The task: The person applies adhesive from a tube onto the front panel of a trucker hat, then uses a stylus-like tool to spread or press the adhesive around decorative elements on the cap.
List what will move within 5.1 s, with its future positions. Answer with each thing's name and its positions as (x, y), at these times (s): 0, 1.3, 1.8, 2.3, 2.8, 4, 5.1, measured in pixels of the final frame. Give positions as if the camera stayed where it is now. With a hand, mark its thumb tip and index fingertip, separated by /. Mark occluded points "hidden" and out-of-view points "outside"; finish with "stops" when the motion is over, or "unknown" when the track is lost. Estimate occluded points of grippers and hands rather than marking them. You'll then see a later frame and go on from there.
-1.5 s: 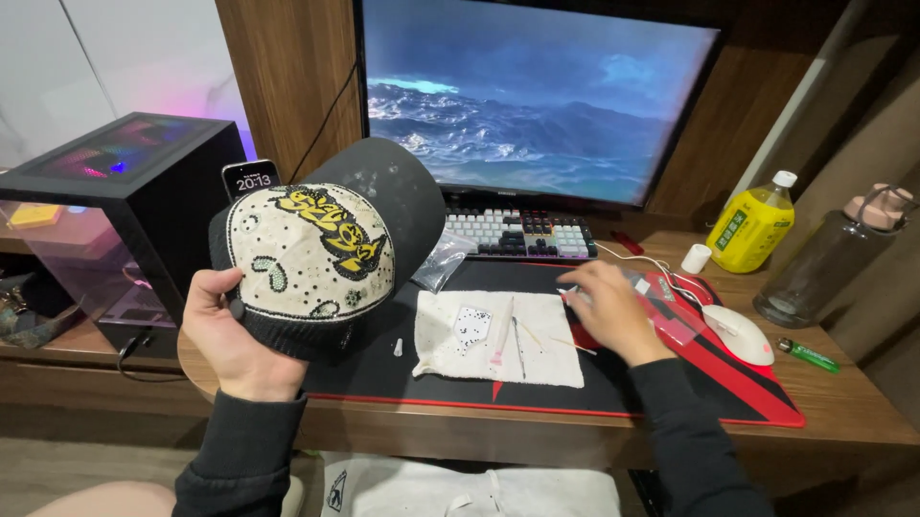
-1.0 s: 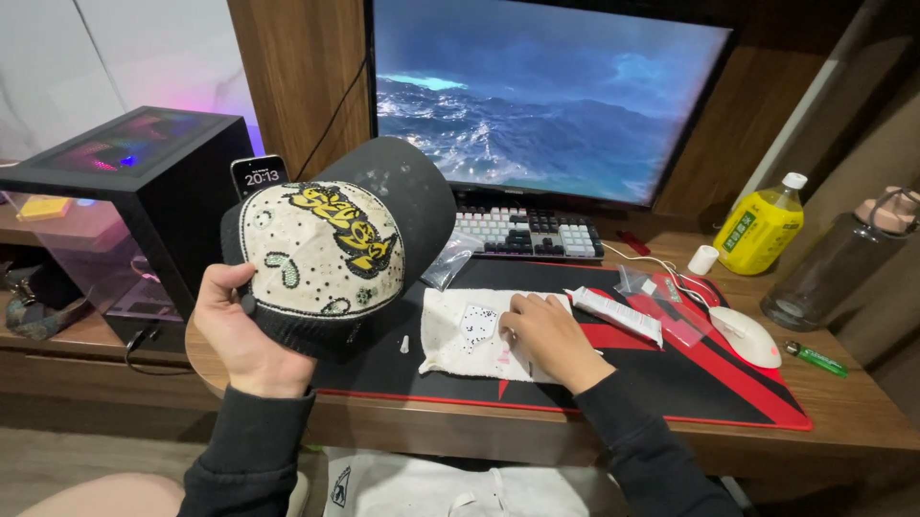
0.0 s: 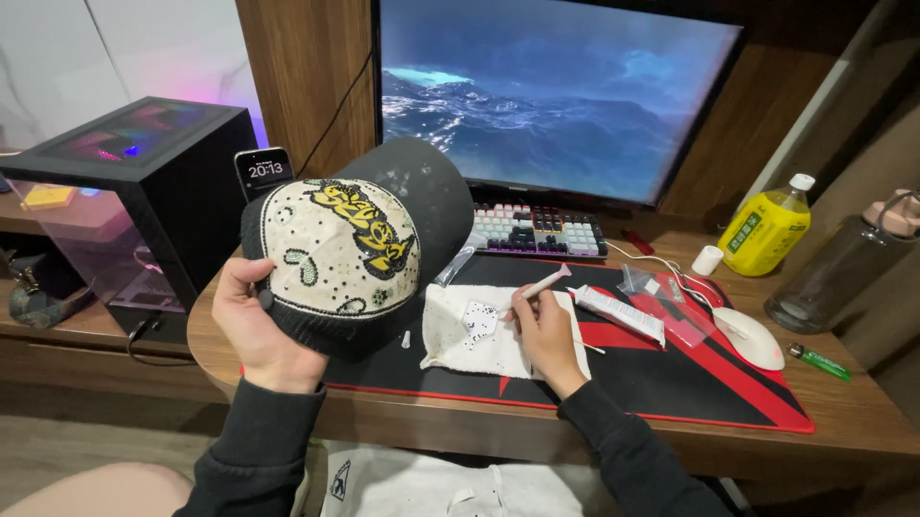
black and cream trucker cap: (354, 247) (359, 248) (436, 284) (484, 350) (501, 364) (501, 360) (362, 240)
white stylus with pink end: (536, 289) (532, 289) (715, 234) (710, 292) (715, 341) (708, 347) (526, 279)
left hand: (270, 264)/(297, 211) (278, 265)/(299, 219) (352, 298)/(384, 252) (412, 381)/(462, 336) (431, 409)/(454, 381) (432, 399)/(429, 378) (277, 279)/(293, 219)
right hand: (516, 296)/(513, 299) (511, 298)/(511, 302) (687, 228)/(672, 228) (643, 294)/(635, 291) (627, 339)/(621, 330) (616, 340)/(615, 329) (504, 288)/(503, 291)

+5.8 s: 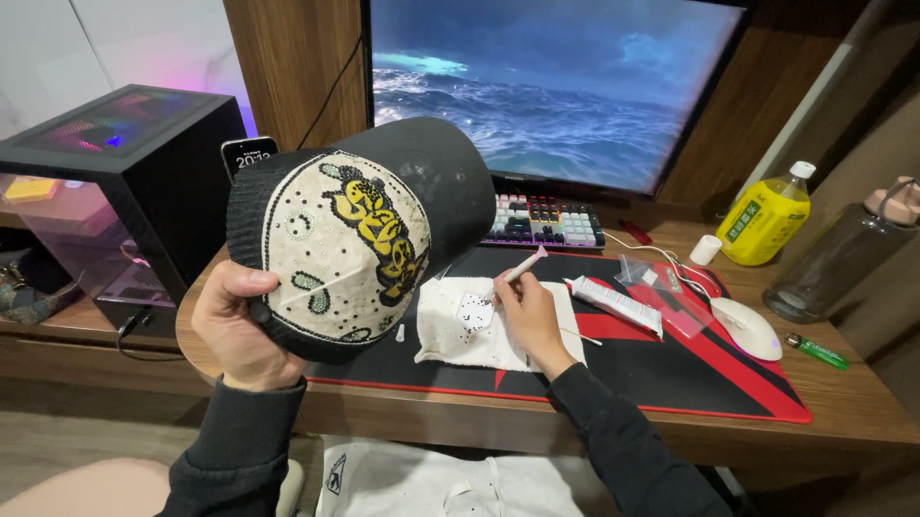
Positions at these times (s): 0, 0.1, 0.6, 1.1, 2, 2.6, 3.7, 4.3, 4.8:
black and cream trucker cap: (358, 237) (358, 238) (360, 239) (370, 247) (492, 347) (490, 344) (476, 313) (351, 237) (351, 233)
white stylus with pink end: (519, 270) (519, 271) (519, 272) (559, 253) (682, 303) (678, 314) (715, 260) (556, 259) (526, 265)
left hand: (272, 277)/(286, 215) (267, 277)/(284, 216) (268, 278)/(286, 224) (281, 277)/(303, 224) (419, 384)/(419, 371) (415, 386)/(412, 366) (394, 343)/(418, 299) (268, 270)/(284, 219) (267, 266)/(281, 212)
right hand: (497, 279)/(496, 283) (496, 279)/(497, 283) (496, 281)/(497, 284) (537, 256)/(535, 256) (610, 305)/(605, 298) (599, 314)/(597, 306) (668, 256)/(656, 254) (526, 265)/(526, 267) (504, 274)/(506, 279)

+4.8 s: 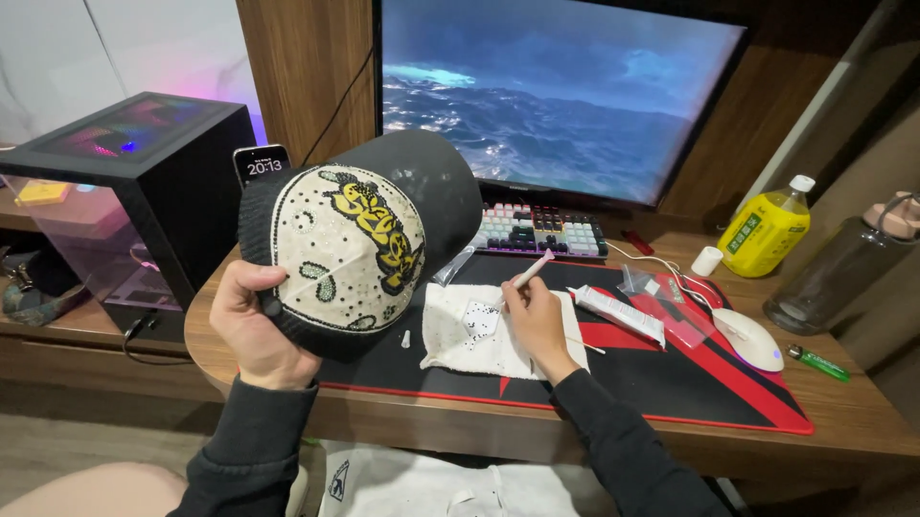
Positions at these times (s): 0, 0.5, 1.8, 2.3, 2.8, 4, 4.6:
black and cream trucker cap: (356, 241) (359, 243) (486, 348) (486, 348) (486, 347) (368, 250) (378, 253)
white stylus with pink end: (528, 274) (525, 275) (691, 304) (687, 307) (680, 305) (545, 266) (528, 279)
left hand: (274, 273)/(289, 220) (280, 274)/(289, 222) (406, 383)/(432, 355) (404, 385)/(427, 359) (402, 383)/(417, 356) (302, 277)/(302, 264) (308, 279)/(310, 254)
right hand: (505, 283)/(507, 288) (506, 285)/(506, 289) (621, 303)/(608, 300) (610, 309)/(599, 309) (605, 308)/(596, 305) (520, 272)/(518, 278) (507, 283)/(508, 290)

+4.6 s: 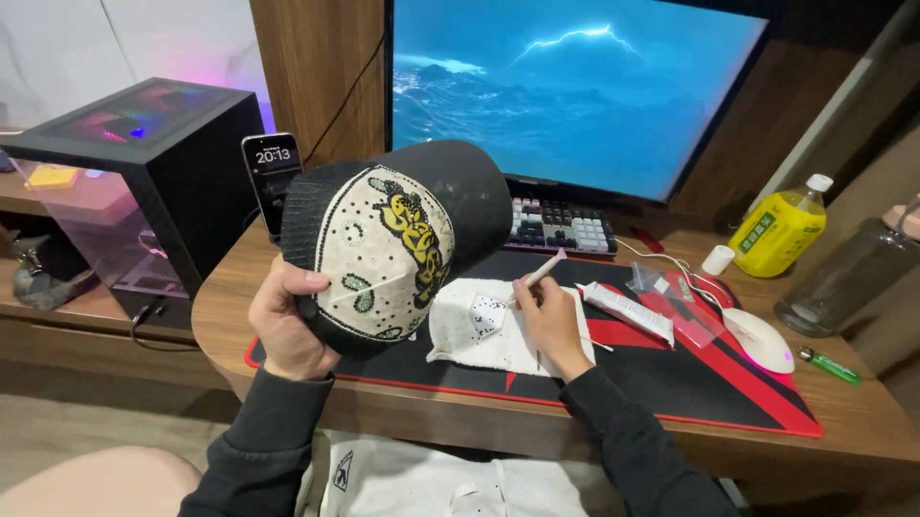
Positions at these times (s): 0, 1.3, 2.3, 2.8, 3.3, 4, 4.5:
black and cream trucker cap: (391, 246) (460, 288) (492, 334) (493, 332) (433, 268) (376, 234) (482, 307)
white stylus with pink end: (538, 274) (757, 232) (683, 288) (676, 285) (667, 249) (524, 268) hidden
left hand: (320, 270)/(324, 244) (382, 313)/(383, 302) (422, 376)/(417, 364) (424, 373)/(420, 356) (359, 303)/(368, 281) (311, 266)/(325, 224) (419, 309)/(443, 285)
right hand: (516, 279)/(517, 285) (717, 217)/(701, 231) (612, 291)/(604, 287) (609, 287)/(600, 286) (632, 235)/(614, 241) (500, 276)/(500, 284) (507, 288)/(508, 287)

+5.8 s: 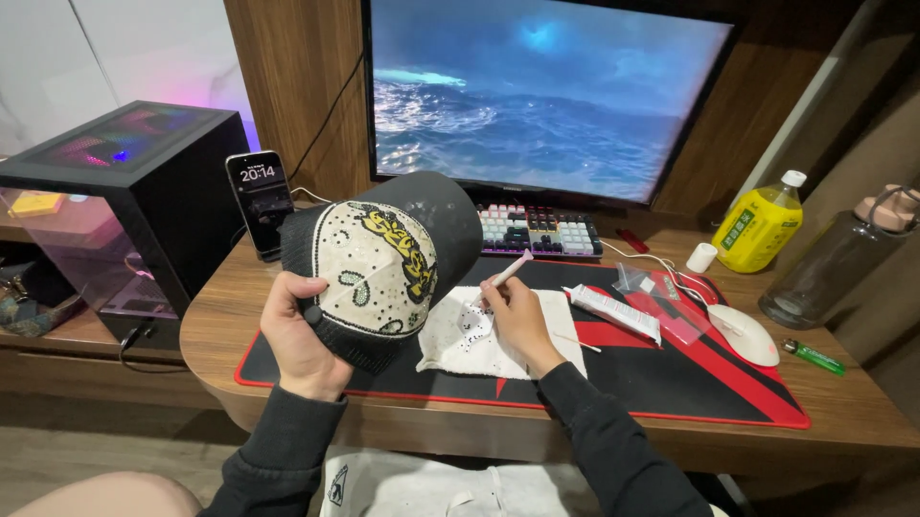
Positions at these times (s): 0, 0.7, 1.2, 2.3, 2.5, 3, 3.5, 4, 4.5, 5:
black and cream trucker cap: (378, 267) (454, 304) (487, 349) (486, 356) (506, 363) (518, 377) (473, 324) (364, 252) (367, 254) (374, 258)
white stylus with pink end: (505, 274) (657, 230) (661, 280) (704, 275) (813, 279) (827, 286) (700, 222) (522, 273) stops
left hand: (320, 283)/(332, 246) (377, 329)/(395, 306) (412, 385)/(425, 372) (404, 375)/(455, 331) (395, 359)/(444, 325) (386, 368)/(428, 334) (371, 321)/(415, 278) (278, 263)/(299, 215) (284, 262)/(303, 217) (289, 264)/(308, 218)
right hand: (482, 283)/(484, 288) (631, 222)/(611, 232) (596, 280)/(583, 285) (645, 274)/(631, 273) (767, 274)/(746, 269) (801, 281)/(777, 280) (675, 206)/(665, 215) (497, 281)/(500, 286) stops

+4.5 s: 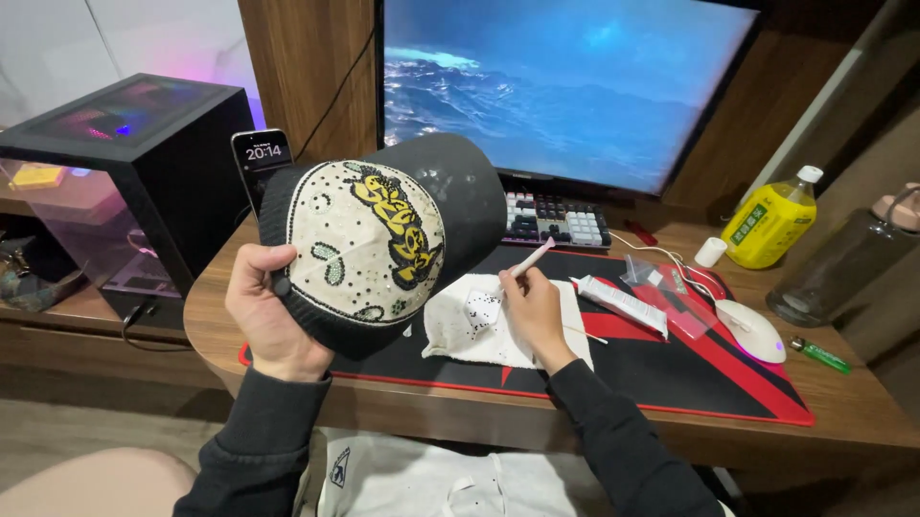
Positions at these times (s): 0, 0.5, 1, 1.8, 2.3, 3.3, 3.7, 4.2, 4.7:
black and cream trucker cap: (378, 241) (384, 245) (383, 247) (388, 251) (403, 258) (483, 328) stops
white stylus with pink end: (528, 263) (529, 262) (531, 260) (524, 263) (594, 242) (682, 283) (688, 276) (682, 275) (674, 274)
left hand: (293, 247)/(312, 200) (298, 249)/(317, 202) (298, 252)/(317, 205) (305, 254)/(324, 205) (321, 264)/(344, 215) (403, 339)/(433, 311) (408, 354)/(448, 319) (407, 354)/(423, 337) (408, 352)/(422, 339)
right hand: (503, 272)/(505, 278) (505, 273)/(507, 280) (507, 273)/(509, 282) (502, 275)/(504, 280) (569, 240)/(567, 245) (603, 291)/(592, 291) (606, 273)/(599, 276) (600, 274)/(591, 277) (592, 277)/(583, 278)

